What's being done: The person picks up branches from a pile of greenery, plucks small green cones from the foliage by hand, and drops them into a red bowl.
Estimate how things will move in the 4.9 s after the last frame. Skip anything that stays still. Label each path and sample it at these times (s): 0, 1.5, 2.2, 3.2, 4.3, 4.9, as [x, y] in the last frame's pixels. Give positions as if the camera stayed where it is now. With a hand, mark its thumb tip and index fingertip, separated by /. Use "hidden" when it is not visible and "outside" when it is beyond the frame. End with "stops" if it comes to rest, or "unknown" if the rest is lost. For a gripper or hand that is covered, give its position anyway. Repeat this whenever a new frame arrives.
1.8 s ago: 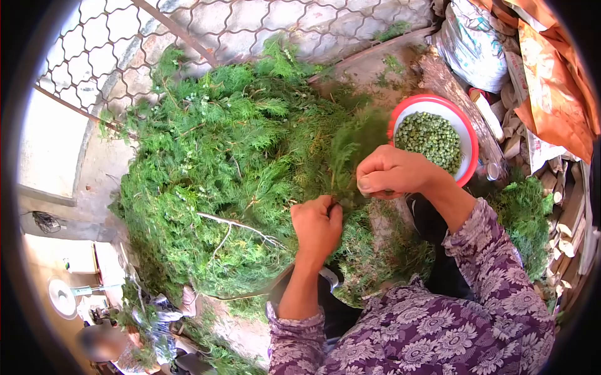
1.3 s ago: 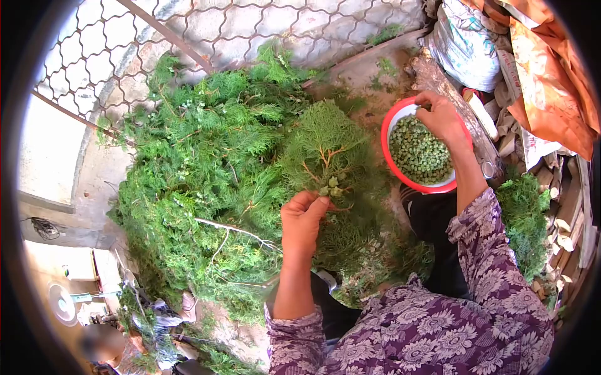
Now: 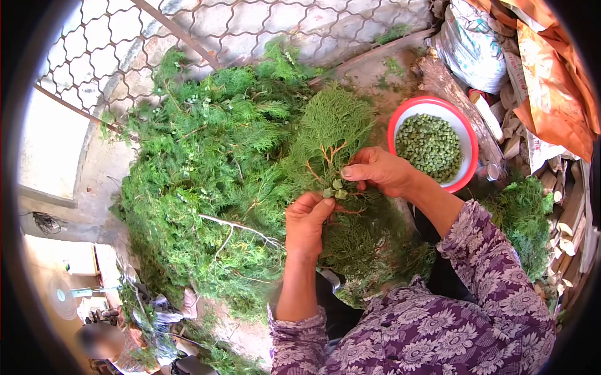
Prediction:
left hand: [331, 199]/[332, 201] [328, 193]/[330, 194] [335, 188]/[337, 186] [319, 189]/[320, 192] [339, 190]/[334, 198] [321, 184]/[324, 183]
right hand: [344, 171]/[340, 174] [383, 128]/[383, 129] [348, 184]/[360, 188] [356, 184]/[347, 181] [343, 184]/[351, 192] [383, 144]/[381, 138]

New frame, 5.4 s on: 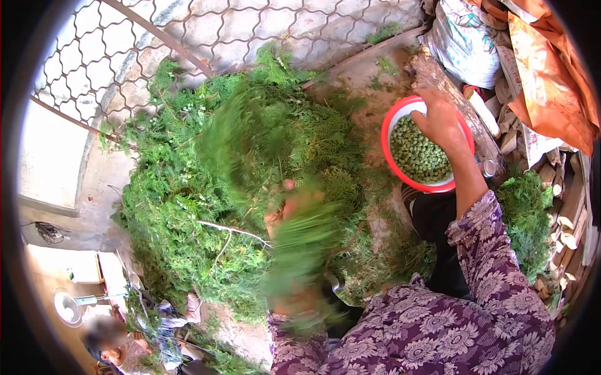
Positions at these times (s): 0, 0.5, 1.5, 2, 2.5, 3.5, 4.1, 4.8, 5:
leafy cypress branch with small cones: [277, 192] [271, 211] [276, 206] [464, 104] [550, 229] hidden hidden hidden hidden
left hand: [271, 197]/[284, 186] [274, 194]/[288, 186] [280, 189]/[296, 177] [260, 190]/[275, 181] [262, 188]/[277, 180] [252, 194]/[267, 186] [241, 200]/[256, 191] [227, 218]/[241, 208] [218, 222]/[230, 211]
right hand: [419, 110]/[420, 90] [383, 140]/[383, 120] [332, 218]/[340, 217] [486, 139]/[486, 148] [549, 242]/[547, 251] [502, 174]/[507, 174] [370, 169]/[373, 165] [369, 173]/[369, 168] [370, 175]/[371, 171]

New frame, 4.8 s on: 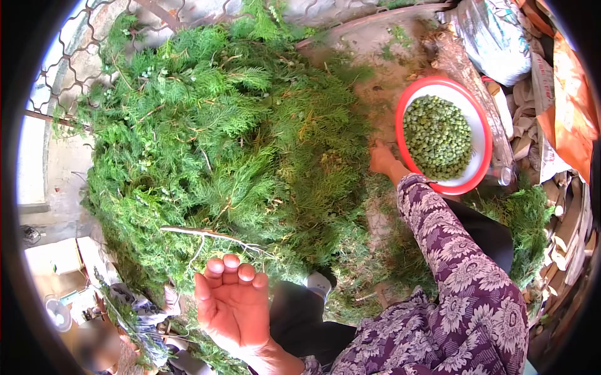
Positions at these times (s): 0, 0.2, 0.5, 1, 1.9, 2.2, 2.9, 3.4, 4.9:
forked cypress branch with long pale stem: [239, 241] [239, 241] [239, 241] [239, 241] [236, 240] [242, 246] [284, 259] [334, 251] [327, 247]
left hand: [193, 279]/[213, 266] [181, 281]/[196, 268] [163, 288]/[169, 273] [146, 299]/[148, 288] [143, 313]/[144, 303] [144, 314]/[144, 306] [158, 306]/[166, 303] [283, 301]/[312, 288] [175, 292]/[209, 265]
right hand: [373, 161]/[373, 154] [374, 163]/[374, 158] [376, 173]/[381, 171] [391, 148]/[391, 146] [246, 215]/[243, 207] [262, 216]/[266, 217] [355, 228]/[367, 218] [407, 192]/[394, 190] [441, 274]/[417, 232]

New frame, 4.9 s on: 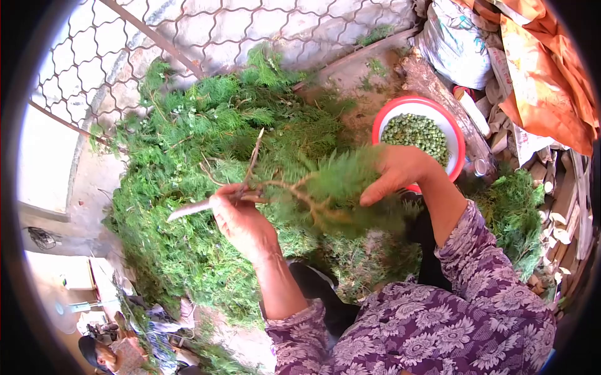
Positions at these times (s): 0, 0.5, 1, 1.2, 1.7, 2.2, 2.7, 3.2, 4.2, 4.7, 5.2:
forked cypress branch with long pale stem: [296, 192] [291, 189] [309, 187] [375, 181] [339, 198] [296, 216] [304, 216] [313, 154] [327, 165] [324, 198] [312, 210]
left hand: [212, 199]/[232, 190] [176, 224]/[207, 215] [184, 230]/[221, 229] [196, 232]/[238, 239] [186, 220]/[218, 227] [181, 220]/[207, 216] [189, 209]/[212, 200] [277, 189]/[286, 182] [361, 220]/[354, 218] [316, 191]/[325, 193] [317, 191]/[327, 185]
right hand: [365, 200]/[347, 179] [368, 148]/[363, 145] [366, 110]/[375, 86] [358, 108]/[369, 77] [351, 112]/[344, 106] [343, 209]/[326, 173] [336, 221]/[334, 211] [338, 166]/[341, 165] [336, 164]/[336, 160] [338, 142]/[335, 136] [342, 166]/[337, 158]

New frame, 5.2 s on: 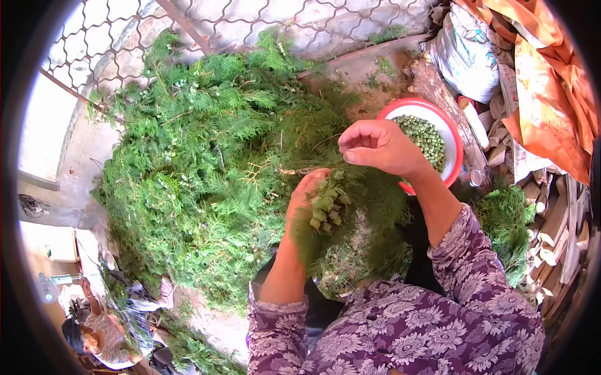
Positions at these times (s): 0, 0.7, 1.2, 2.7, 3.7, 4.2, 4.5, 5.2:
forked cypress branch with long pale stem: [319, 192] [312, 182] [310, 181] [309, 184] [306, 188] stops
left hand: [318, 177]/[328, 173] [311, 177]/[316, 159] [312, 189]/[305, 173] [307, 173]/[299, 166] [303, 174]/[296, 168] [300, 176]/[299, 173] [309, 180]/[305, 175] [306, 179]/[304, 177]
right hand: [350, 153]/[344, 144] [353, 159]/[349, 153] [346, 168]/[345, 156] [331, 169]/[332, 166] [321, 183]/[322, 179] [333, 153]/[329, 154] [320, 177]/[323, 177] [409, 107]/[409, 97]

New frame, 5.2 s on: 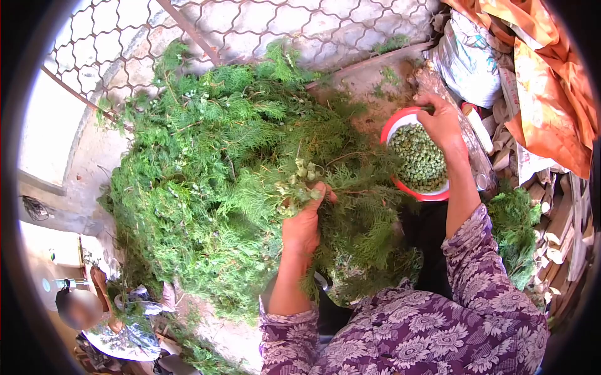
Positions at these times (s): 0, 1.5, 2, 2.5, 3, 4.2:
forked cypress branch with long pale stem: [319, 195] [328, 190] [331, 192] [330, 192] [322, 196] [325, 190]
left hand: [321, 186]/[319, 184] [337, 188]/[335, 185] [350, 193]/[347, 185] [336, 189]/[328, 179] [322, 190]/[316, 181] [319, 184]/[313, 174]
right hand: [416, 116]/[415, 106] [375, 160]/[371, 155] [350, 193]/[348, 186] [351, 188]/[343, 181] [342, 192]/[328, 182] [347, 174]/[343, 175]

